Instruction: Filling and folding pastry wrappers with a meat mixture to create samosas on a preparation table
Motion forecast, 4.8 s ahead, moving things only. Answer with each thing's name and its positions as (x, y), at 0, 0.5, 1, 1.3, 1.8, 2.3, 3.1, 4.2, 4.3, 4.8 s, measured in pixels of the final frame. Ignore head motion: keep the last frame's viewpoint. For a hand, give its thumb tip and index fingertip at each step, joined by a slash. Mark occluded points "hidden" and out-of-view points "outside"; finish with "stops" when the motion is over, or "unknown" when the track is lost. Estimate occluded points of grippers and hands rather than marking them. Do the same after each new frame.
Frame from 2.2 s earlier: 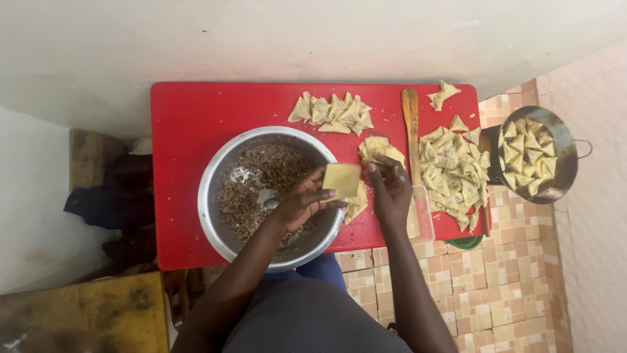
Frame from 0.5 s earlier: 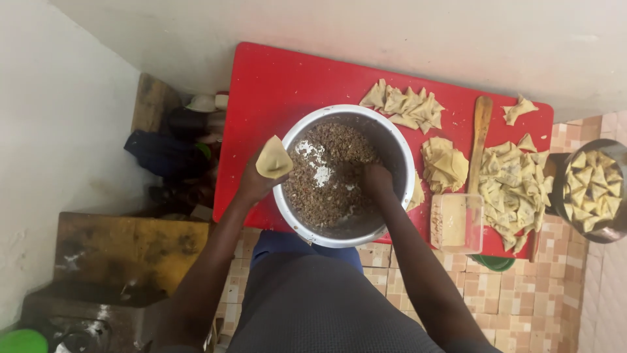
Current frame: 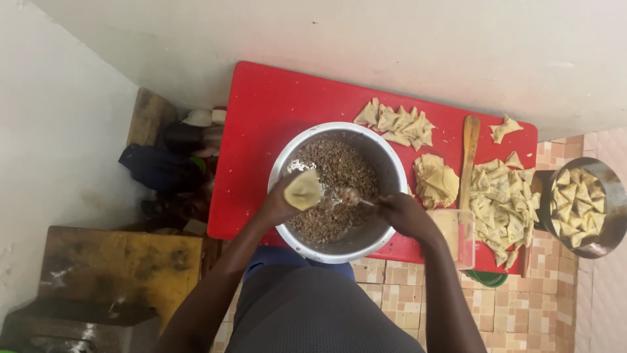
pastry wrapper: (303, 190) (329, 194) (306, 187) (326, 190) (332, 194) (344, 191) (404, 213) (425, 219) (422, 219) (403, 197)
metal spoon: (355, 199) (362, 182) (343, 231) (375, 191) (369, 194) (363, 197) stops
left hand: (312, 212)/(304, 172) (330, 217)/(335, 175) (311, 208)/(309, 171) (327, 213)/(330, 176) (338, 220)/(340, 186) (352, 215)/(354, 199) (412, 193)/(420, 187) (422, 231)/(429, 208) (419, 232)/(429, 205) (399, 184)/(395, 174)
right hand: (377, 209)/(378, 212) (372, 194)/(373, 190) (354, 227)/(366, 238) (381, 205)/(377, 208) (361, 208)/(362, 203) (363, 215)/(357, 178) (405, 220)/(416, 204) (488, 240)/(505, 221) (469, 237)/(478, 223) (396, 213)/(425, 197)

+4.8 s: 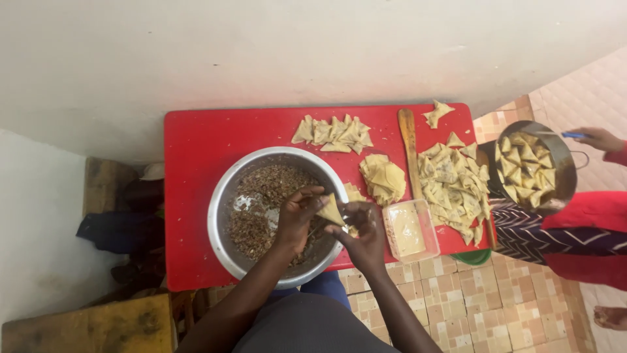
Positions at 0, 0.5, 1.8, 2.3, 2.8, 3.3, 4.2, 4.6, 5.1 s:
pastry wrapper: (330, 210) (378, 150) hidden hidden hidden hidden hidden hidden hidden
pastry wrapper: hidden hidden (331, 211) (290, 204) (250, 235) (200, 213) (244, 216) (258, 219) (272, 234)
metal spoon: (272, 218) (272, 218) (272, 218) (272, 218) (301, 241) (298, 223) (297, 220) (291, 201) hidden
left hand: (324, 198)/(322, 188) (385, 161)/(376, 157) (320, 224)/(324, 195) (288, 214)/(277, 197) (260, 281)/(261, 212) (219, 231)/(195, 202) (250, 238)/(237, 197) (268, 238)/(258, 196) (285, 255)/(280, 218)
right hand: (323, 229)/(348, 206) (416, 222)/(429, 217) (340, 205)/(345, 190) (299, 207)/(302, 198) (310, 232)/(307, 224) (310, 238)/(316, 238) (312, 226)/(317, 225) (300, 223)/(301, 227) (270, 218)/(277, 207)

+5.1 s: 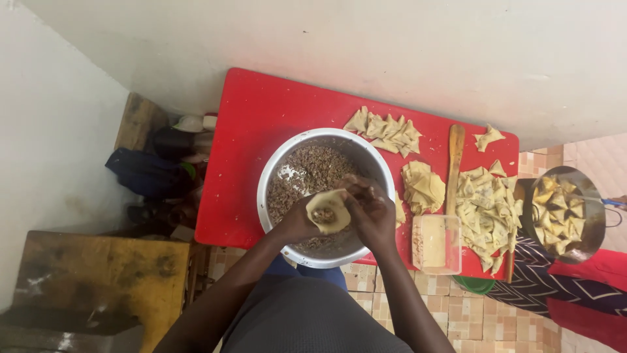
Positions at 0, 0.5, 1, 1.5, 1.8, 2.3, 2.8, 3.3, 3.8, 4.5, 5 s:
pastry wrapper: (328, 211) (334, 197) (339, 215) (383, 213) (374, 211) (385, 207) (396, 215) (388, 195) (351, 94) (344, 114) (344, 114)
left hand: (330, 234)/(332, 198) (342, 224)/(337, 205) (354, 227)/(355, 222) (389, 217)/(394, 203) (380, 212)/(378, 203) (390, 214)/(392, 202) (391, 220)/(393, 204) (394, 207)/(394, 184) (356, 96)/(349, 96) (369, 182)/(366, 181) (377, 223)/(384, 191)
right hand: (337, 194)/(347, 185) (350, 227)/(345, 194) (352, 220)/(360, 212) (387, 223)/(399, 209) (422, 253)/(423, 237) (456, 258)/(450, 248) (394, 234)/(411, 209) (390, 212)/(407, 201) (426, 237)/(425, 232) (411, 200)/(407, 192) (425, 201)/(409, 199)

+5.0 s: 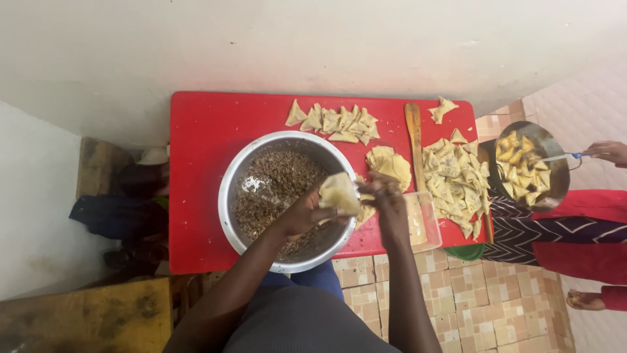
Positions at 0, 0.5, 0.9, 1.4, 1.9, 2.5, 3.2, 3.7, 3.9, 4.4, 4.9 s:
pastry wrapper: (339, 194) (317, 198) (300, 213) (305, 220) (276, 203) (248, 192) (278, 198) (279, 203) (281, 212) (270, 202) (258, 202)
metal spoon: hidden hidden hidden hidden hidden (303, 214) (299, 195) hidden hidden hidden (303, 205)
left hand: (337, 214)/(340, 181) (307, 202)/(298, 185) (302, 223)/(304, 185) (308, 243)/(309, 192) (274, 229)/(270, 177) (254, 216)/(247, 170) (276, 219)/(273, 184) (282, 225)/(278, 181) (286, 234)/(287, 185) (270, 227)/(267, 186) (260, 224)/(253, 193)
right hand: (375, 182)/(362, 184) (326, 192)/(332, 181) (309, 200)/(310, 186) (308, 185)/(311, 172) (289, 207)/(294, 203) (313, 216)/(312, 206) (315, 209)/(312, 207) (304, 220)/(307, 214) (289, 198)/(291, 175) (304, 220)/(300, 216) (309, 205)/(324, 215)

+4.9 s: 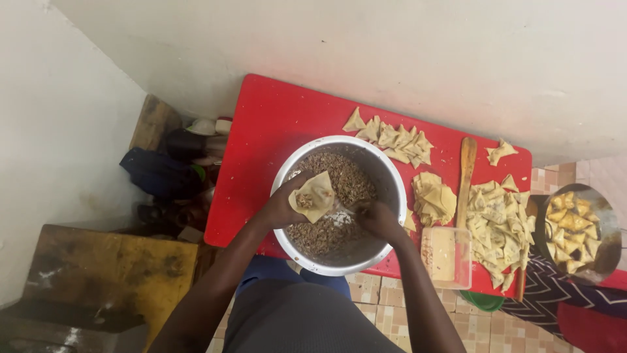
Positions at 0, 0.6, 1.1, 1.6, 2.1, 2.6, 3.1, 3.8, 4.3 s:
pastry wrapper: (312, 198) (329, 204) (341, 199) (347, 204) (358, 210) (350, 209) (358, 220) (389, 206) (383, 216)
metal spoon: (347, 211) (356, 207) (356, 222) hidden hidden hidden hidden hidden (363, 209)
left hand: (310, 219)/(309, 188) (325, 228)/(332, 191) (348, 227)/(343, 199) (354, 225)/(359, 214) (358, 239)/(364, 216) (360, 226)/(366, 221) (374, 216)/(374, 227) (389, 207)/(385, 202) (390, 221)/(389, 211)
right hand: (352, 212)/(365, 226) (361, 218)/(363, 214) (375, 204)/(372, 217) (353, 228)/(348, 196) (382, 209)/(387, 202) (358, 218)/(357, 208) (362, 229)/(365, 216) (438, 268)/(435, 250) (450, 270)/(444, 262)

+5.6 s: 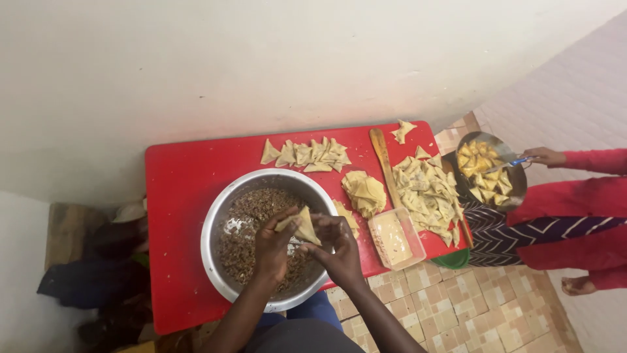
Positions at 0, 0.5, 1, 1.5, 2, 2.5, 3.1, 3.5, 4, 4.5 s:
pastry wrapper: (301, 227) (306, 180) (260, 154) stops
pastry wrapper: hidden hidden hidden hidden (319, 219) (277, 229) (196, 230) (210, 224) (260, 224) (268, 234)
metal spoon: (293, 242) (293, 242) (293, 242) (293, 242) hidden hidden (278, 243) (277, 244) (293, 216) (294, 238)
left hand: (296, 220)/(294, 209) (313, 173)/(313, 175) (270, 138)/(264, 130) (309, 212)/(310, 206) (307, 234)/(305, 211) (290, 264)/(284, 207) (224, 245)/(204, 222) (232, 239)/(216, 218) (270, 243)/(252, 207) (281, 254)/(269, 215)
right hand: (297, 248)/(319, 224) (360, 233)/(364, 216) (361, 232)/(357, 217) (361, 189)/(357, 181) (323, 214)/(326, 202) (283, 196)/(284, 195) (292, 243)/(294, 238) (280, 251)/(281, 242) (301, 226)/(298, 221) (290, 233)/(285, 234)

